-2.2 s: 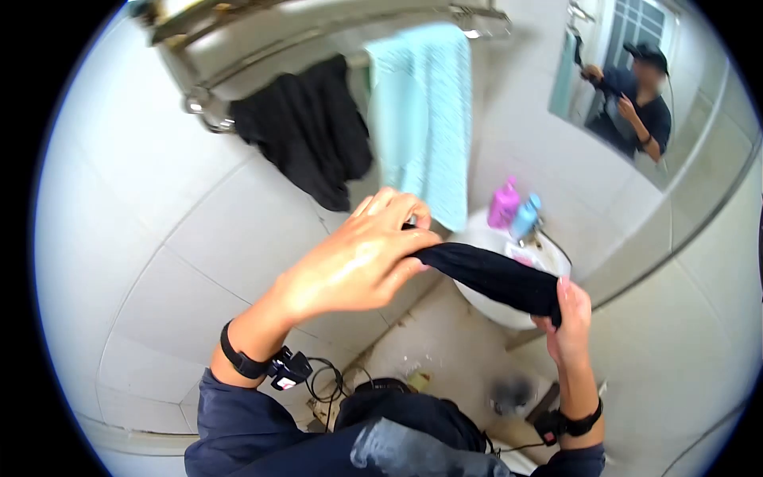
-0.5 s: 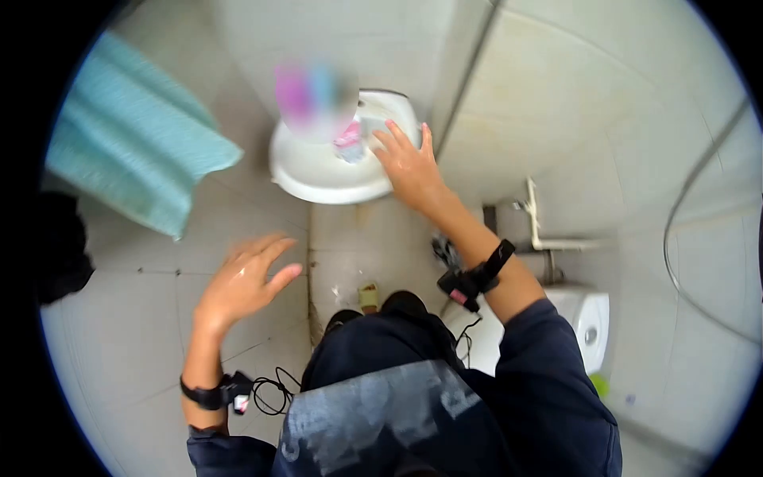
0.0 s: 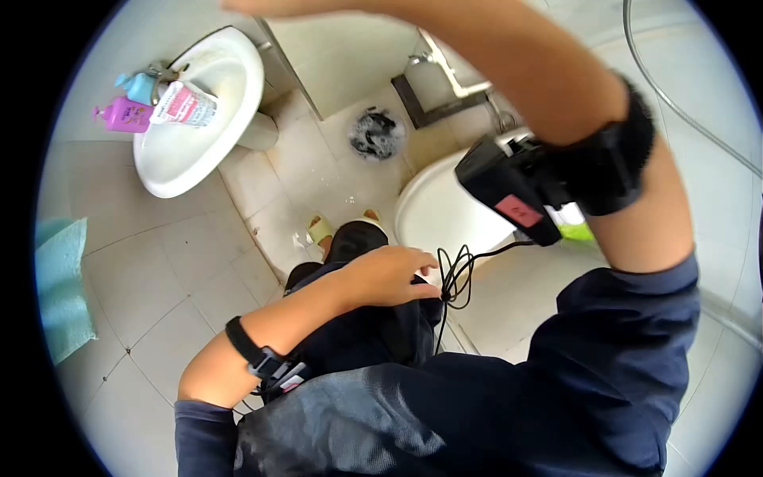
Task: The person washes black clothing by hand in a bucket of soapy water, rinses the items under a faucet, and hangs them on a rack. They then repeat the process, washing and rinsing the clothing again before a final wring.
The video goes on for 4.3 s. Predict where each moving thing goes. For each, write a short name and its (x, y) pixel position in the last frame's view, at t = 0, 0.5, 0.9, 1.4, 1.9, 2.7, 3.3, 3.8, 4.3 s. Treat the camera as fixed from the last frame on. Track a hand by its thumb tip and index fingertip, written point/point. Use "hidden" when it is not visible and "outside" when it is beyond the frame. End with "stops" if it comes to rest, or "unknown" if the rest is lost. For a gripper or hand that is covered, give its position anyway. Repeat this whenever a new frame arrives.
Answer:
left hand: (435, 292)/(431, 266) (481, 287)/(465, 286) (458, 305)/(456, 299) (449, 317)/(431, 302) (455, 332)/(431, 326) (436, 334)/(421, 330) (434, 331)/(412, 325) (155, 47)/(174, 48) (134, 43)/(142, 65)
right hand: (230, 0)/outside (433, 78)/(442, 86) (471, 306)/(480, 301) (480, 285)/(502, 286) (472, 277)/(493, 275) (499, 178)/(522, 191) (500, 149)/(512, 159) (300, 278)/(298, 271) (197, 348)/(206, 346)

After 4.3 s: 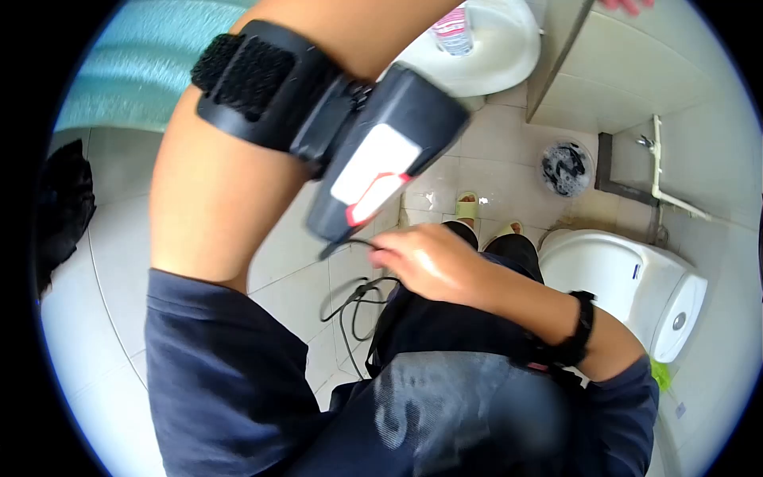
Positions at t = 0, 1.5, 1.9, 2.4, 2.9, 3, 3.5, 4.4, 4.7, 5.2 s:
left hand: outside/(623, 15) (355, 310)/(359, 306) (346, 319)/(344, 308) (412, 52)/(459, 5) unknown
right hand: (391, 251)/(394, 255) (430, 270)/(428, 260) (439, 287)/(433, 271) (470, 261)/(475, 229) (538, 216)/(532, 170) (686, 165)/(674, 125) unknown

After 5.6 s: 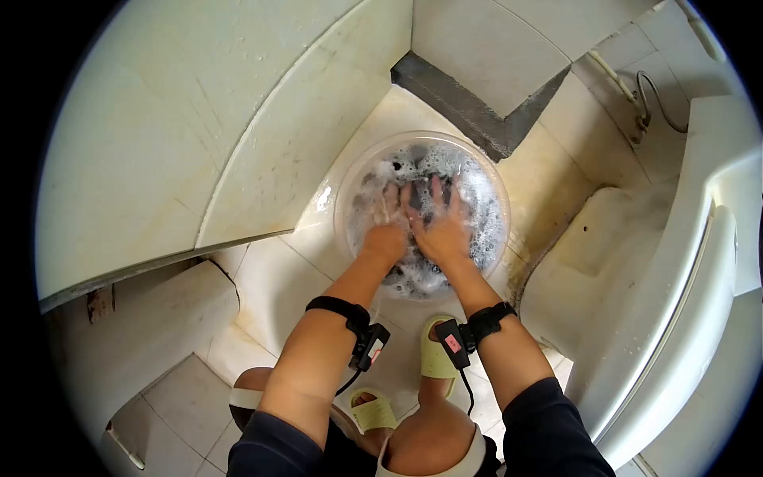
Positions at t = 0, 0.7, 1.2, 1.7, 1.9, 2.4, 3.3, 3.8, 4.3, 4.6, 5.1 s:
large wet black clothing: (420, 209) (422, 229) (430, 239) (417, 241) (416, 233) (415, 244) (434, 229) (429, 221) (422, 250) (423, 266) (422, 235)
left hand: (410, 230)/(404, 185) (414, 198)/(398, 179) (414, 219)/(403, 191) (419, 246)/(395, 196) (418, 236)/(409, 186) (414, 219)/(407, 208) (402, 235)/(407, 209) (408, 186)/(406, 164) (424, 213)/(406, 187) (418, 226)/(406, 214) (420, 185)/(402, 192)
right hand: (413, 213)/(437, 177) (447, 199)/(460, 178) (458, 228)/(479, 206) (428, 233)/(466, 202) (416, 225)/(458, 188) (414, 208)/(435, 192) (441, 193)/(456, 198) (465, 187)/(491, 177) (430, 199)/(450, 181) (433, 240)/(444, 222) (441, 175)/(453, 181)

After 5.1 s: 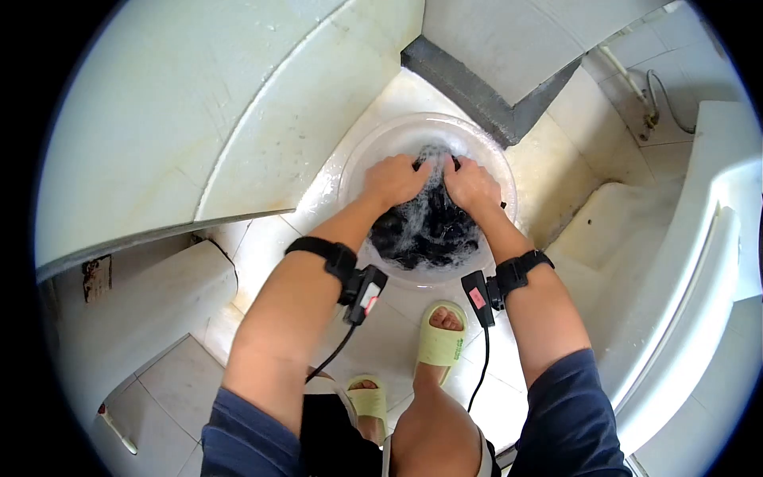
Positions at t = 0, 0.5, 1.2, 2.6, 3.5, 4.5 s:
large wet black clothing: (427, 217) (436, 219) (431, 191) stops
left hand: (427, 167)/(407, 173) (449, 168)/(421, 160) (407, 233)/(405, 215) unknown
right hand: (448, 157)/(460, 164) (470, 161)/(484, 158) (460, 227)/(467, 197) unknown

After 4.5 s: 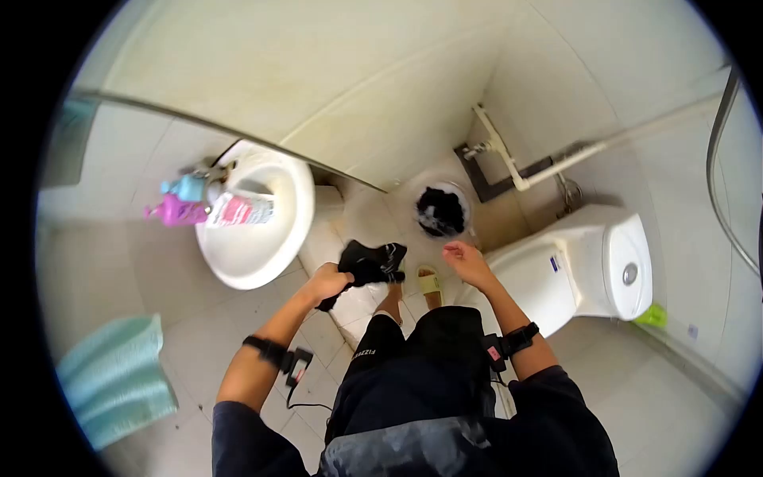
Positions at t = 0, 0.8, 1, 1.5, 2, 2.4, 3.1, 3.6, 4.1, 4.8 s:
bunch of small black garments: (367, 265) (451, 232) (457, 211) (473, 175) (465, 155) (454, 162) (457, 155) (462, 165) (464, 168) (463, 161)
chrome faucet lever: (473, 150) (473, 150) (473, 150) (485, 150) (487, 157) (488, 164) (489, 152) stops
left hand: (351, 275)/(347, 281) (448, 242)/(442, 243) (455, 195)/(451, 193) (477, 154)/(477, 150) (477, 162)/(475, 160) (456, 162)/(452, 163) (484, 158)/(487, 154) (468, 160)/(464, 158) (456, 136)/(455, 143) (472, 160)/(465, 161)
right hand: (449, 249)/(450, 244) (459, 214)/(454, 214) (467, 200)/(461, 199) (466, 175)/(467, 172) (461, 168)/(465, 165) (455, 177)/(460, 173) (455, 170)/(461, 167) (454, 182)/(462, 168) (469, 189)/(467, 192) (479, 155)/(471, 159)

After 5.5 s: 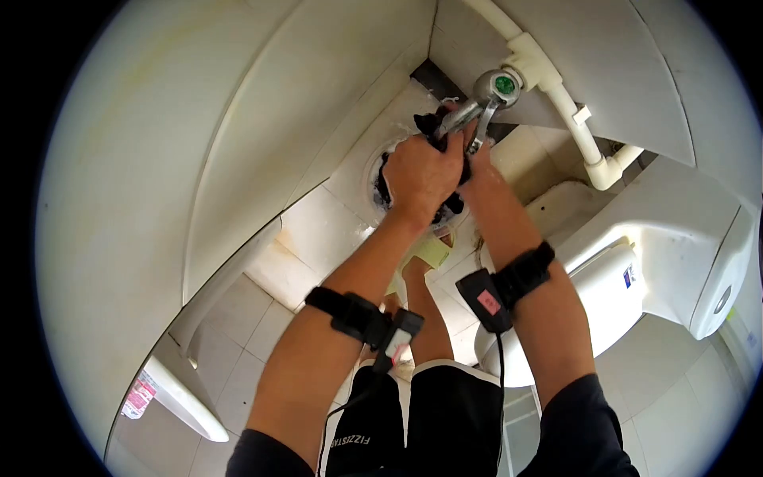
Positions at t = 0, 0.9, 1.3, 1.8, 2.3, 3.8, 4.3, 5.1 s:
bunch of small black garments: (439, 134) (416, 144) (421, 130) (437, 158) (438, 163) (419, 151) (428, 154) (441, 157)
left hand: (448, 123)/(421, 147) (420, 99)/(416, 112) (434, 110)/(433, 127) (433, 130)/(421, 136) (431, 126)/(427, 125) (396, 98)/(399, 104) (378, 68)/(418, 88) (382, 144)/(389, 147)
right hand: (460, 105)/(438, 110) (444, 131)/(425, 136) (450, 127)/(435, 144) (475, 121)/(465, 126) (463, 128)/(440, 134) (432, 208)/(439, 192) (440, 196)/(441, 190) (452, 156)/(424, 145)

